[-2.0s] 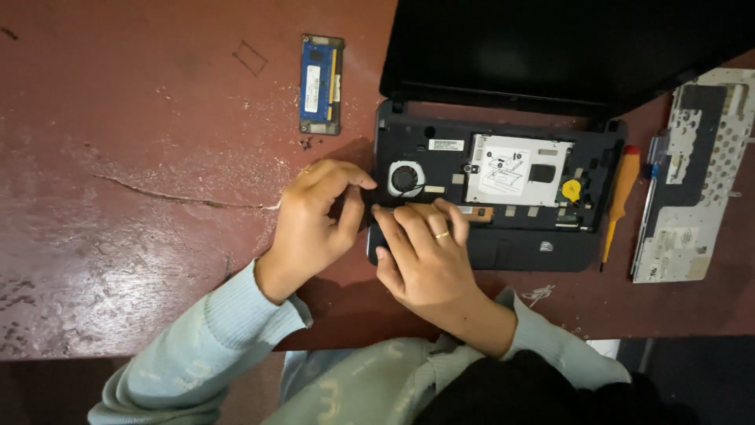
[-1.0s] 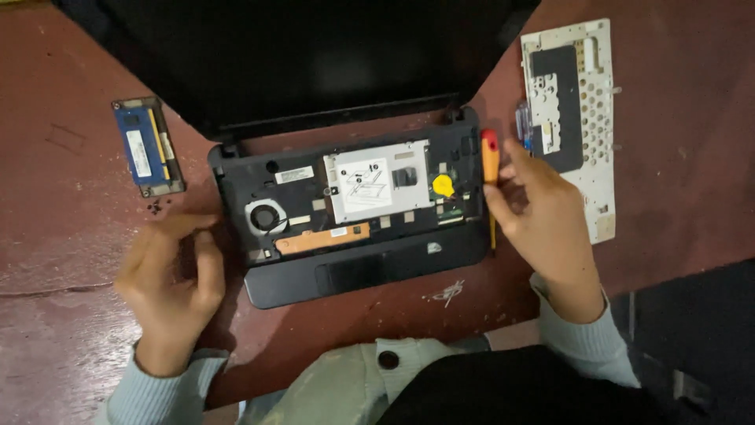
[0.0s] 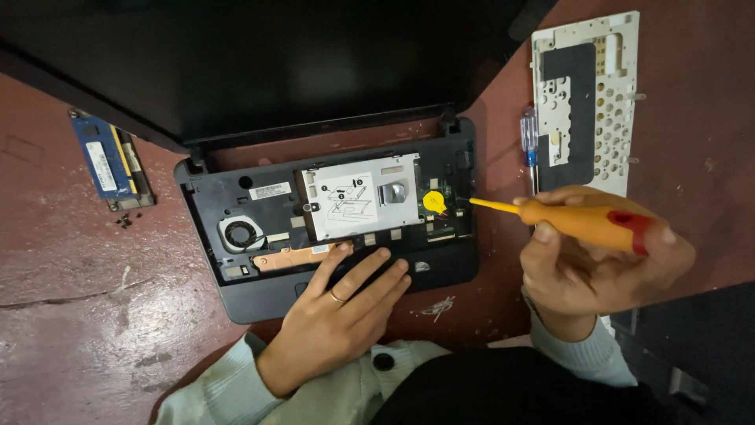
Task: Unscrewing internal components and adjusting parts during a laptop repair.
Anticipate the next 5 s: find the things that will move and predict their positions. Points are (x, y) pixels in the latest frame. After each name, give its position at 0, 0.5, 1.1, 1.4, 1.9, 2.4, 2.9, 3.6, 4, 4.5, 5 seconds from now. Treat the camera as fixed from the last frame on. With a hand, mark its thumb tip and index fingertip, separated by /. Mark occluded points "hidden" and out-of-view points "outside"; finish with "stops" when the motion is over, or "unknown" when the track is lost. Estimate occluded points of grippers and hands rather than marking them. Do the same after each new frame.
orange screwdriver with red cap: (572, 222) (519, 227) (522, 221) (545, 238) (537, 236) (541, 239) (533, 225) (540, 233) (517, 233) (503, 230) (517, 242)
left hand: (392, 302)/(411, 278) (390, 303)/(410, 281) (433, 270)/(458, 211) (532, 258)/(547, 252) (549, 273)/(522, 262) (531, 275)/(536, 239) (527, 288)/(536, 233) (538, 273)/(523, 238) (499, 287)/(517, 261) (492, 231)/(495, 246) (411, 292)/(440, 257)
right hand: (551, 216)/(655, 227) (546, 262)/(547, 234) (508, 235)/(591, 257) (500, 301)/(603, 151) (508, 294)/(587, 172) (465, 246)/(595, 271) (506, 210)/(585, 230) (471, 264)/(596, 253) (516, 244)/(533, 224) (542, 257)/(511, 245) (514, 271)/(520, 282)

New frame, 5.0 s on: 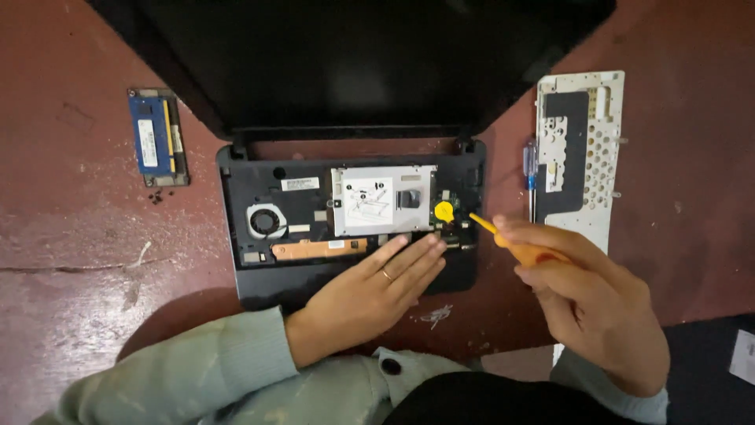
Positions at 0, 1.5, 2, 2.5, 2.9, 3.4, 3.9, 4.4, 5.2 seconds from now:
orange screwdriver with red cap: (521, 246) (534, 161) (599, 191) (513, 237) (513, 226) (490, 227) (484, 254) (493, 220) (500, 250)
left hand: (415, 294)/(446, 262) (409, 299)/(439, 265) (408, 297)/(441, 266) (411, 293)/(442, 265) (410, 292)/(442, 265) (410, 293)/(441, 265) (445, 261)/(470, 201) (474, 234)/(542, 163) (480, 232)/(492, 223)
right hand: (519, 270)/(523, 280) (471, 150)/(486, 168) (605, 165)/(625, 108) (510, 238)/(558, 235) (517, 224)/(562, 218) (479, 233)/(508, 216) (464, 249)/(548, 310) (494, 255)/(506, 210) (492, 250)/(563, 274)

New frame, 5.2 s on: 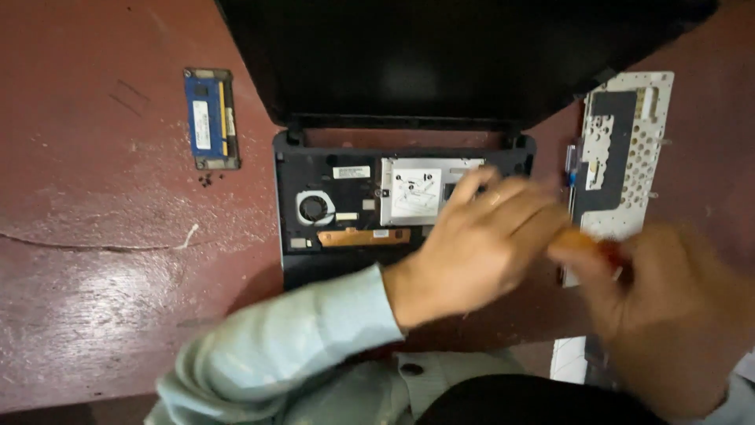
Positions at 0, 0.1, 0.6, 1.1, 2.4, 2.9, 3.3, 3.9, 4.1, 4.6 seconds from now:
orange screwdriver with red cap: (569, 244) (578, 224) (568, 207) (566, 223) (580, 278) (577, 271) (553, 277) (526, 301) (547, 276) (546, 275)
left hand: (550, 226)/(568, 218) (559, 227)/(570, 233) (561, 226)/(552, 208) (482, 304)/(501, 266) (424, 284)/(444, 257) (425, 280)/(447, 255) (426, 281)/(446, 256) (527, 311)/(523, 271) (507, 258)/(548, 260) (540, 287)/(524, 280)
right hand: (559, 244)/(629, 270) (547, 262)/(613, 172) (538, 243)/(625, 224) (584, 244)/(620, 206) (583, 261)/(640, 278) (583, 253)/(623, 280) (546, 269)/(563, 271) (482, 318)/(565, 325) (543, 348)/(555, 282) (554, 312)/(553, 264)

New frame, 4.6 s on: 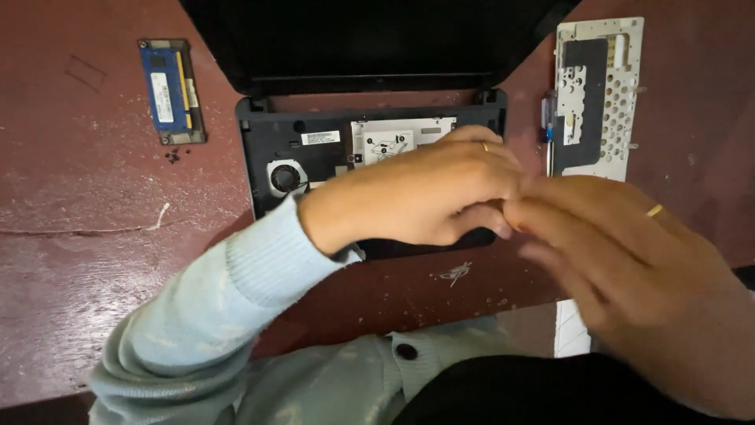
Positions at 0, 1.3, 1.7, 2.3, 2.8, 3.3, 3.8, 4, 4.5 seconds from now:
orange screwdriver with red cap: (512, 217) (519, 217) (506, 227) (559, 207) (480, 223) (462, 229) (428, 226) (427, 236) (425, 240)
left hand: (510, 233)/(493, 227) (508, 229)/(517, 217) (436, 239)/(449, 204) (360, 255)/(374, 241) (359, 255)/(374, 240) (357, 252)/(373, 238) (438, 255)/(430, 215) (428, 246)/(428, 239) (422, 243)/(455, 245)
right hand: (521, 251)/(514, 200) (484, 253)/(544, 200) (502, 253)/(489, 248) (558, 196)/(608, 196) (484, 216)/(529, 232) (448, 233)/(461, 262) (383, 288)/(481, 231) (460, 268)/(421, 232) (454, 274)/(430, 228)

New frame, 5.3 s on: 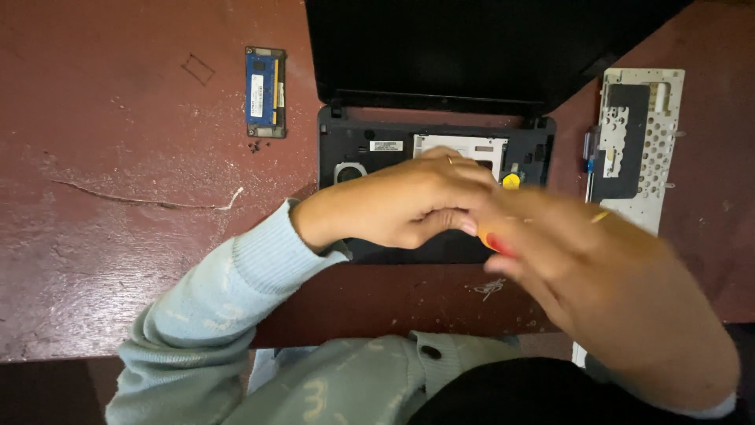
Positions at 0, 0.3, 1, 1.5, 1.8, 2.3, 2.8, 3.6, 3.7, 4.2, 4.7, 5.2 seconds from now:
orange screwdriver with red cap: (487, 234) (495, 215) (479, 223) (469, 241) (515, 229) (450, 208) (433, 215) (378, 191) (372, 206) (376, 214) stops
left hand: (481, 229)/(493, 228) (481, 269)/(489, 209) (476, 237)/(474, 228) (377, 263)/(385, 236) (366, 249)/(378, 237) (353, 252)/(369, 232) (354, 251)/(369, 229) (362, 184)/(388, 196) (361, 193)/(373, 216) (367, 213)/(387, 223) (370, 244)/(410, 196) (373, 232)/(411, 192)
right hand: (496, 266)/(474, 206) (454, 231)/(558, 244) (474, 258)/(465, 196) (454, 241)/(471, 232) (529, 220)/(562, 218) (462, 198)/(493, 197) (436, 209)/(462, 216) (389, 255)/(357, 196) (410, 229)/(364, 206) (395, 238)/(374, 208) (386, 236)/(395, 204) (384, 245)/(392, 208)

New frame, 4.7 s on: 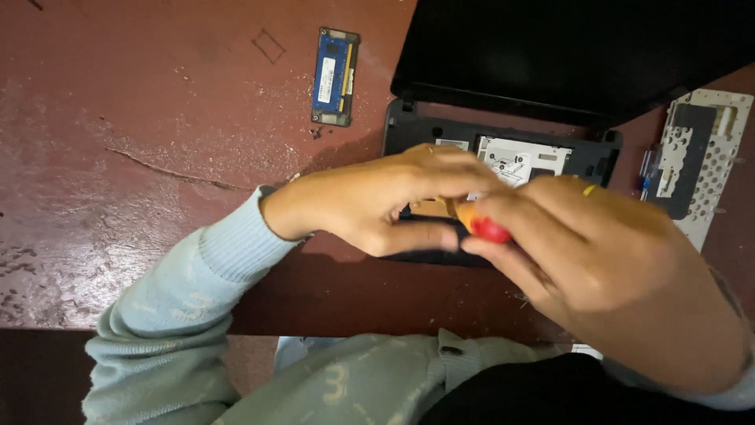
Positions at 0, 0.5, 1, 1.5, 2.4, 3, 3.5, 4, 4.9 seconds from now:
orange screwdriver with red cap: (467, 215) (467, 212) (457, 218) (456, 202) (475, 234) (478, 234) (560, 172) (550, 171) (527, 166)
left hand: (465, 246)/(513, 201) (459, 233)/(512, 197) (455, 207)/(468, 233) (464, 208)/(472, 209) (384, 253)/(392, 150) (385, 252)/(394, 150) (388, 243)/(395, 149) (387, 245)/(396, 149) (539, 190)/(537, 156)
right hand: (479, 240)/(493, 207) (470, 247)/(487, 211) (484, 258)/(460, 243) (480, 230)/(446, 216) (461, 226)/(474, 218) (450, 219)/(475, 243) (571, 153)/(610, 170) (543, 157)/(592, 168) (463, 237)/(594, 191)

